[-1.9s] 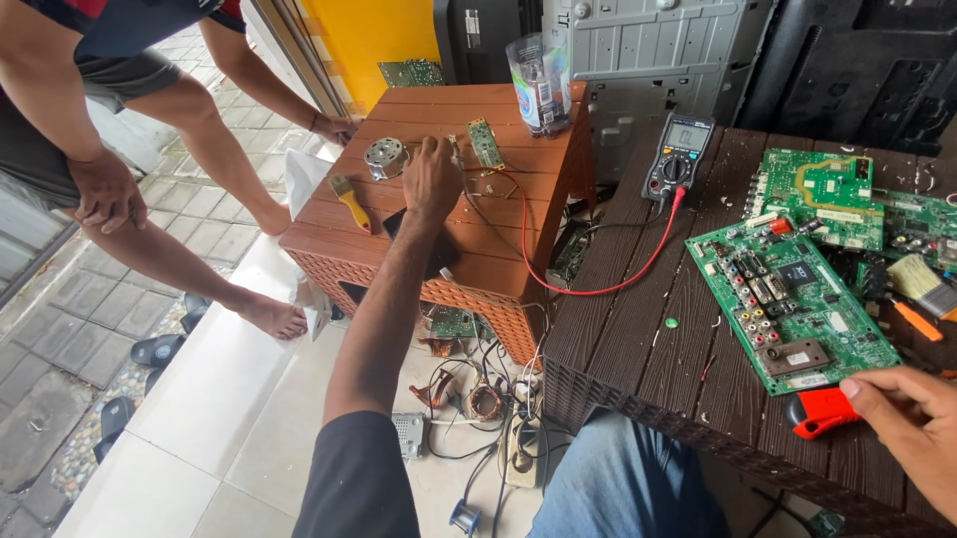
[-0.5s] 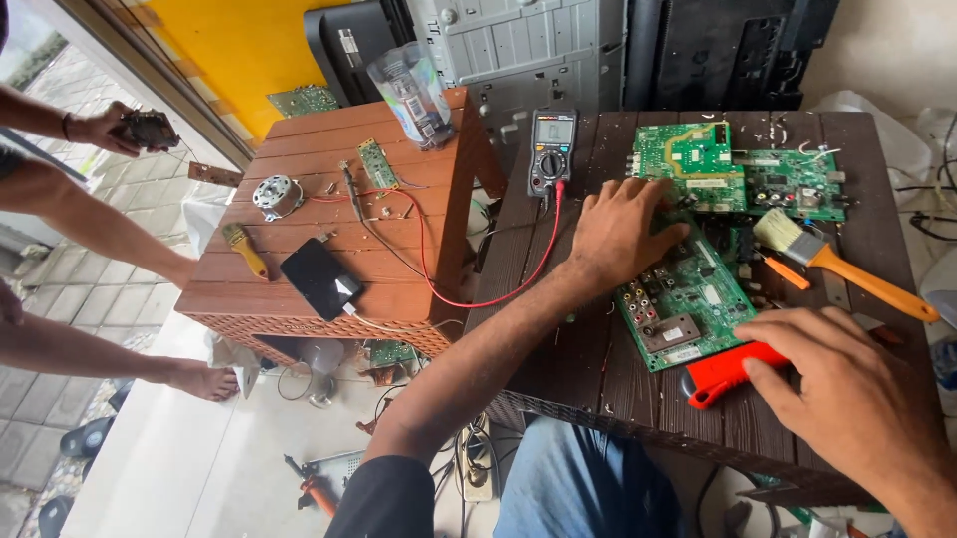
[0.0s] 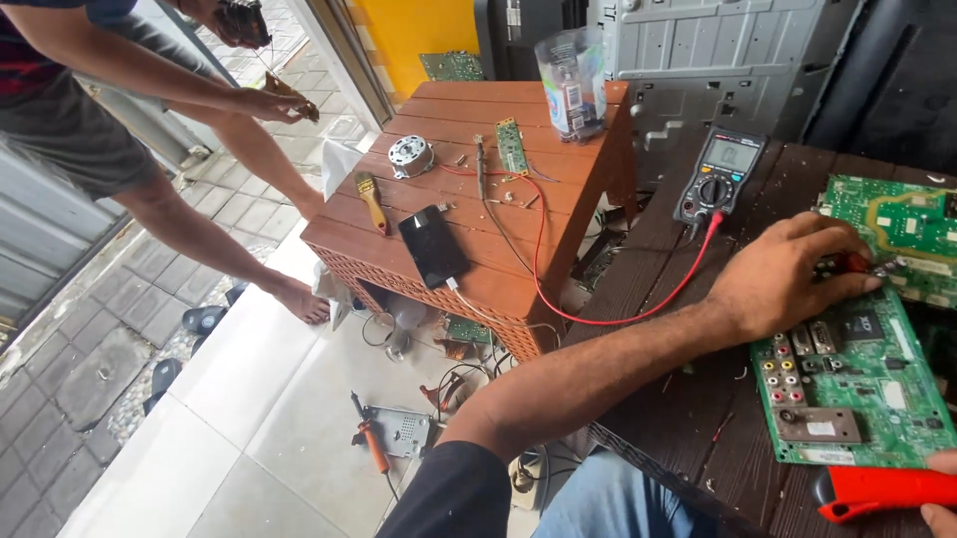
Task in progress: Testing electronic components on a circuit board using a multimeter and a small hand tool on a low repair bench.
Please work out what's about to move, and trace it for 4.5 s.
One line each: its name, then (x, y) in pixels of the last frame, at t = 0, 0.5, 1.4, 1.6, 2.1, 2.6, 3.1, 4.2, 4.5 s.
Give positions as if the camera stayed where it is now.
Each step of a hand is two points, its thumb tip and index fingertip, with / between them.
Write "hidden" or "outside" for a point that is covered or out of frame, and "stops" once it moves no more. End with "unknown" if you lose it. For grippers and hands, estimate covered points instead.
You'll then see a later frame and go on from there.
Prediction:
large green circuit board with AV sockets: (849, 366) (872, 355) (856, 345) (852, 345) (856, 347) (829, 332) (761, 319) (758, 331) (758, 332)
green power board with tan stripe: (897, 232) (897, 232) (897, 232) (897, 232) (897, 232) (897, 232) (931, 251) outside (949, 241)
left hand: (865, 289)/(861, 257) (880, 275)/(890, 229) (874, 270)/(866, 248) (868, 268)/(856, 251) (880, 260)/(869, 256) (878, 265)/(878, 204) (782, 229)/(813, 197) (800, 245)/(841, 217) (798, 243)/(840, 222)

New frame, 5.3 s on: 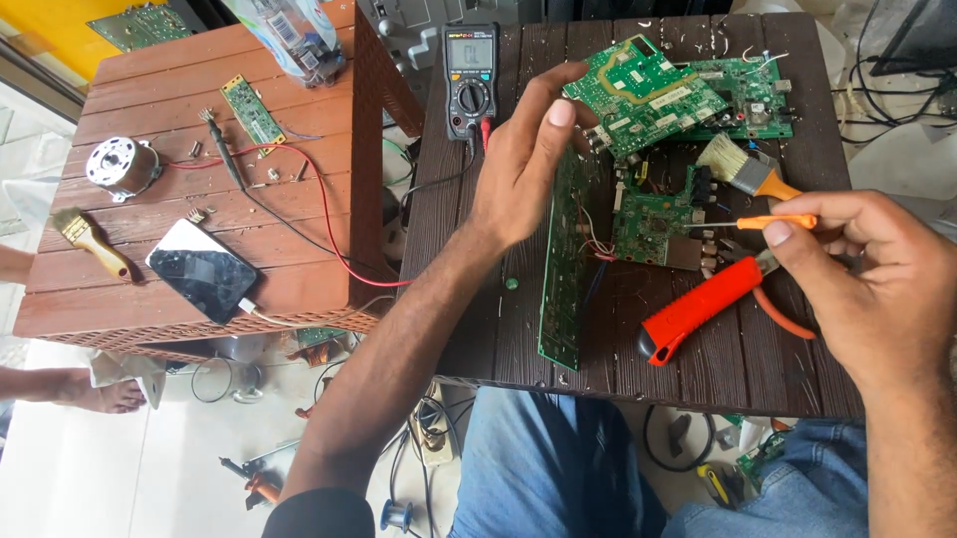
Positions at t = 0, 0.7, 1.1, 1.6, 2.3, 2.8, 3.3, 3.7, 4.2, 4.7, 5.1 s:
large green circuit board with AV sockets: (564, 247) (646, 276) (644, 281) (665, 238) (671, 156) (665, 164) (669, 163) (669, 163) (678, 164) stops
small orange screwdriver: (760, 223) (793, 225) (802, 225) (809, 228) (855, 225) (802, 218) (791, 215) (771, 217) (743, 206) stops
left hand: (560, 112)/(578, 69) (669, 127)/(679, 117) (637, 162)/(681, 131) (619, 134)/(626, 85) (565, 98)/(565, 70) (562, 109)/(568, 78) (558, 108)/(562, 79) (567, 111)/(568, 79) (580, 116)/(574, 77) stops
right hand: (779, 237)/(791, 215) (808, 233)/(822, 218) (829, 223)/(839, 210) (843, 228)/(838, 213) (896, 219)/(896, 201) (804, 230)/(828, 216) (770, 224)/(790, 209) (754, 228)/(767, 210) (725, 216)/(734, 192) (723, 214)/(727, 189) (727, 213)/(736, 192)

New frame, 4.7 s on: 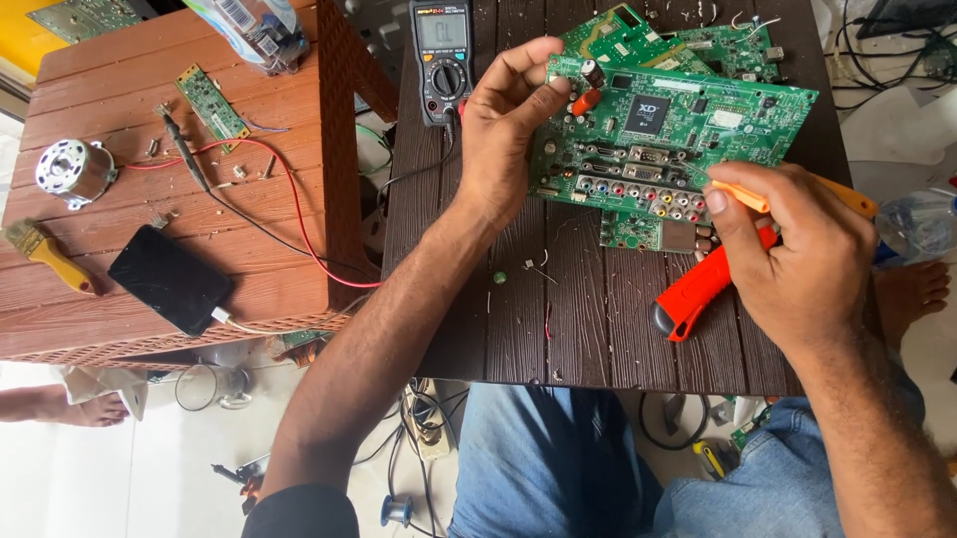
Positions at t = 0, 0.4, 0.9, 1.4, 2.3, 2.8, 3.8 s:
small orange screwdriver: (739, 194) (748, 197) (745, 198) (733, 208) (756, 218) (753, 221) (743, 214)
left hand: (562, 92)/(556, 50) (564, 95)/(556, 50) (568, 95)/(562, 50) (583, 102)/(584, 45) (605, 103)/(649, 72) (610, 111)/(652, 74) (598, 105)/(635, 68)
right hand: (719, 195)/(724, 169) (724, 195)/(735, 172) (727, 193)/(739, 172) (711, 192)/(729, 183) (727, 196)/(736, 196) (728, 194)/(739, 207) (713, 191)/(761, 241)

